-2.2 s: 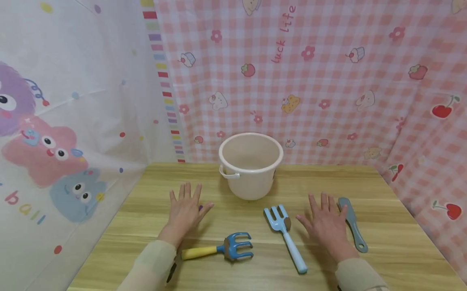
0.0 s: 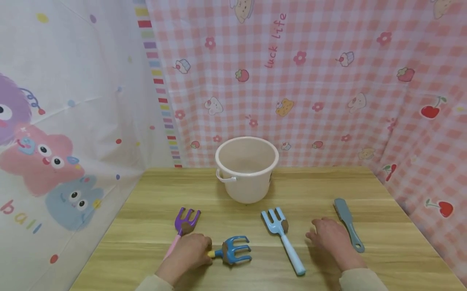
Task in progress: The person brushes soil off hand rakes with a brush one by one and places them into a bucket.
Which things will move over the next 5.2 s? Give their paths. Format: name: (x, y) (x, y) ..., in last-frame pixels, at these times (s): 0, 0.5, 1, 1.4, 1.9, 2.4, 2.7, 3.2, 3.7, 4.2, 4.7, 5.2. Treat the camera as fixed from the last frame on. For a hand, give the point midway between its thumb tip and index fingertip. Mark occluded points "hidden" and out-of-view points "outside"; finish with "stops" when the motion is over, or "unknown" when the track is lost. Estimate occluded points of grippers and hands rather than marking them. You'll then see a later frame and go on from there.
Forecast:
blue hand rake with yellow handle: (219, 253) (219, 253) (219, 253) (219, 253) (219, 253) (219, 254) (219, 253) (219, 253) (219, 252) (223, 246) (226, 237) (229, 226)
gray-blue cleaning brush: (349, 225) (349, 225) (349, 225) (349, 225) (348, 222) (348, 223) (348, 222) (342, 219) (324, 217) (310, 216) (295, 220) (280, 225)
left hand: (211, 252) (211, 253) (210, 253) (210, 253) (210, 253) (211, 254) (211, 253) (213, 251) (214, 250) (216, 246) (219, 237) (221, 232)
right hand: (307, 225) (310, 225) (323, 225) (336, 226) (342, 226) (344, 228) (345, 228) (339, 224) (321, 222) (308, 220) (295, 223) (280, 225)

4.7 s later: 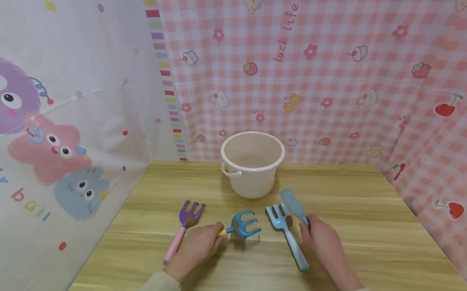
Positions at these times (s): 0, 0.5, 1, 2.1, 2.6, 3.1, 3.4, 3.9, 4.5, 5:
blue hand rake with yellow handle: (230, 230) (233, 221) (237, 227) (241, 232) (239, 232) (239, 231) (239, 232) (240, 236) (238, 231) (234, 226)
gray-blue cleaning brush: (302, 217) (288, 221) (273, 226) (265, 228) (263, 226) (262, 228) (263, 226) (264, 221) (267, 223) (258, 232)
left hand: (223, 231) (225, 226) (230, 229) (232, 234) (229, 237) (230, 236) (230, 235) (230, 237) (229, 234) (226, 230)
right hand: (299, 219) (285, 221) (271, 227) (265, 229) (262, 226) (262, 229) (261, 226) (262, 220) (266, 226) (260, 234)

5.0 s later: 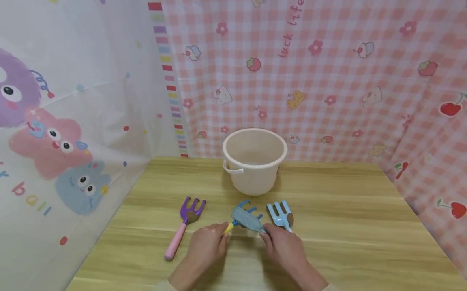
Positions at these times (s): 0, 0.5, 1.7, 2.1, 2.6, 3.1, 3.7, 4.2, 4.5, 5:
gray-blue cleaning brush: (260, 229) (268, 219) (262, 223) (265, 219) (263, 223) stops
right hand: (261, 231) (266, 219) (261, 224) (263, 220) (263, 223) (261, 225) stops

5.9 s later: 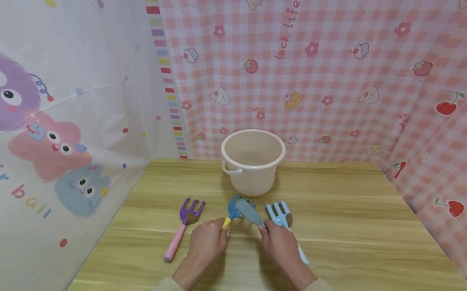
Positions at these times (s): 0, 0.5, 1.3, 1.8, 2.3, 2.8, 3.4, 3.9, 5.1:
gray-blue cleaning brush: (260, 222) (270, 213) (264, 221) (266, 219) (263, 222) (268, 218) (272, 213) (275, 214) (261, 224)
right hand: (259, 225) (267, 216) (262, 221) (265, 218) (262, 221) (267, 218) (270, 217) (272, 217) (261, 224)

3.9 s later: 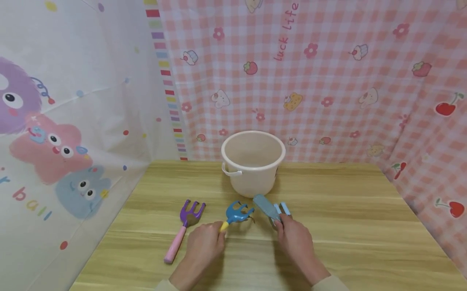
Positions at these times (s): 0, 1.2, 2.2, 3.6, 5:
blue hand rake with yellow handle: (229, 221) (232, 217) (232, 220) (237, 219) (239, 219)
gray-blue cleaning brush: (275, 216) (261, 225) (269, 215) (260, 221) (261, 224)
left hand: (223, 226) (225, 222) (226, 223) (231, 224) (233, 225)
right hand: (273, 219) (261, 226) (265, 216) (260, 221) (259, 224)

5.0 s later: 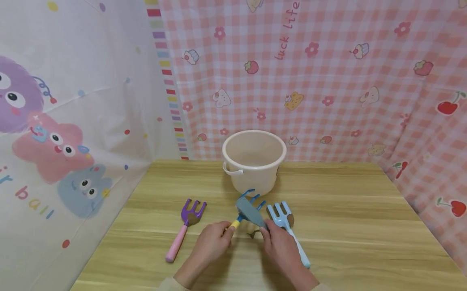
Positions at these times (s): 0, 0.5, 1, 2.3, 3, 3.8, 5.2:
blue hand rake with yellow handle: (240, 218) (241, 218) (241, 219) (239, 220) (241, 222) (238, 221) (219, 203)
gray-blue cleaning brush: (262, 223) (264, 220) (264, 220) (260, 227) (265, 222) (268, 219) (277, 215)
left hand: (234, 224) (235, 225) (235, 226) (235, 228) (235, 229) (231, 228) (213, 207)
right hand: (260, 223) (262, 220) (263, 220) (261, 227) (263, 222) (267, 219) (275, 216)

